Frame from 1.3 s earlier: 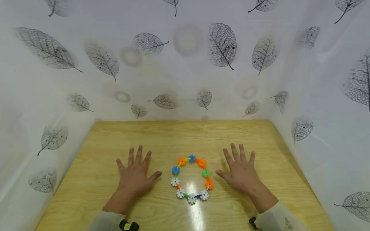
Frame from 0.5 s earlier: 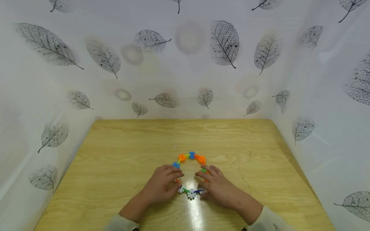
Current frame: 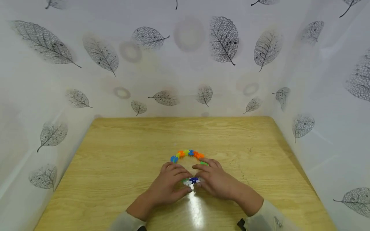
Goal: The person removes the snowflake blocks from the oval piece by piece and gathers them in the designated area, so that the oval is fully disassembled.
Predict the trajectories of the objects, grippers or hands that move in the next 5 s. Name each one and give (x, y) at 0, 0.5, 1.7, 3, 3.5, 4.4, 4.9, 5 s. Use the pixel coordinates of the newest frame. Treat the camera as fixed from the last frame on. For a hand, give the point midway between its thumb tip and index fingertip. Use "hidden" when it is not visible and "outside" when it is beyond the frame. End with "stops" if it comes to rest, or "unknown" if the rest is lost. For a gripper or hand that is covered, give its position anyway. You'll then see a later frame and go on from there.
dark blue snowflake block: (194, 180) (191, 175) (199, 169) (196, 173) (193, 171) (176, 161) (161, 156) (158, 154)
white snowflake block: (200, 180) (198, 176) (205, 169) hidden (199, 171) (201, 169) stops
left hand: (191, 184) (185, 179) (180, 177) (192, 175) (190, 173) (172, 163) (157, 157) (155, 155)
right hand: (196, 182) (192, 175) (196, 172) (192, 175) (197, 174) (203, 171) stops

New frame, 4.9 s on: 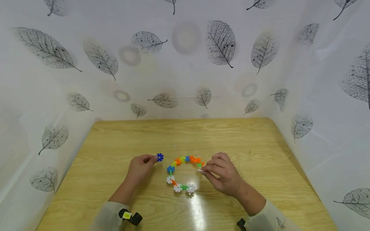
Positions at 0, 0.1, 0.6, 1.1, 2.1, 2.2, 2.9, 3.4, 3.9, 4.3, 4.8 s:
white snowflake block: (201, 171) (201, 170) (201, 171) (201, 171) (200, 171) (199, 171) (198, 171) (195, 173) (195, 174) (193, 172) (187, 167)
left hand: (156, 159) (154, 157) (152, 154) (151, 153) (153, 156) (156, 157) (185, 169) (192, 174) (192, 174) (190, 172) (184, 168)

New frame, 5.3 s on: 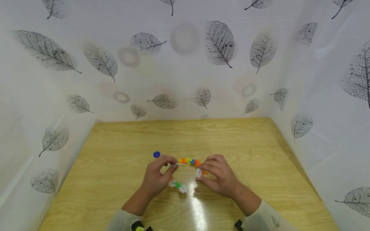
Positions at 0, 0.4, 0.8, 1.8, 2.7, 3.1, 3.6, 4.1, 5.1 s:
white snowflake block: (181, 164) (172, 162) (162, 158) (149, 154) stops
left hand: (177, 166) (168, 164) (159, 160) (146, 153) (145, 154) (145, 154) (155, 155) (172, 160) (191, 174)

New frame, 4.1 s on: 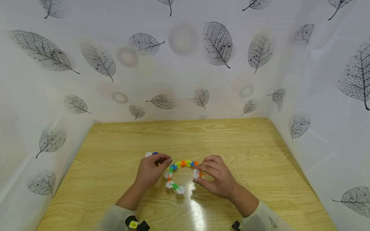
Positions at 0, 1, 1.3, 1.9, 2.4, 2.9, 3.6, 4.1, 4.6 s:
multicolored snowflake block ring: (183, 173) (186, 167) (186, 167) (186, 165) (186, 164) (186, 164) (187, 164) (188, 165) (189, 167)
white snowflake block: (196, 173) (191, 174) (190, 173) (187, 172) (186, 171) (186, 171) (187, 171) (186, 171) hidden
orange snowflake block: (202, 174) (197, 176) (196, 175) (193, 174) (192, 173) (192, 173) (193, 172) (194, 173) (202, 171)
left hand: (171, 161) (190, 175) (188, 174) (185, 173) stops

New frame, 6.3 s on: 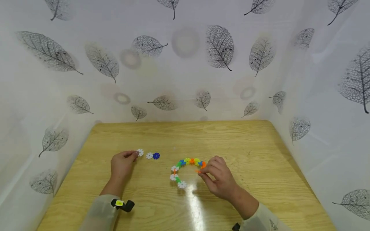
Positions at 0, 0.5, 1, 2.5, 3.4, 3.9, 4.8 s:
left hand: (137, 152) (138, 154) (138, 155) (145, 157) (169, 166) (183, 171) (192, 176)

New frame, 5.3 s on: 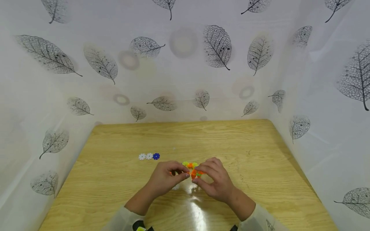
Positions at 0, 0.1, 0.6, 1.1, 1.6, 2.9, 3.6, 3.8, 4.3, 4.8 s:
multicolored snowflake block ring: (190, 169) (191, 169) (191, 172) (191, 174) (186, 179) (187, 176) stops
orange snowflake block: (191, 173) (191, 173) (190, 173) (189, 172) (185, 171) (158, 156) (149, 155) (147, 156) (141, 156) (136, 155)
left hand: (189, 175) (189, 175) (187, 175) (186, 175) (180, 171) (155, 157) (145, 156) (142, 156) (137, 157) (132, 156)

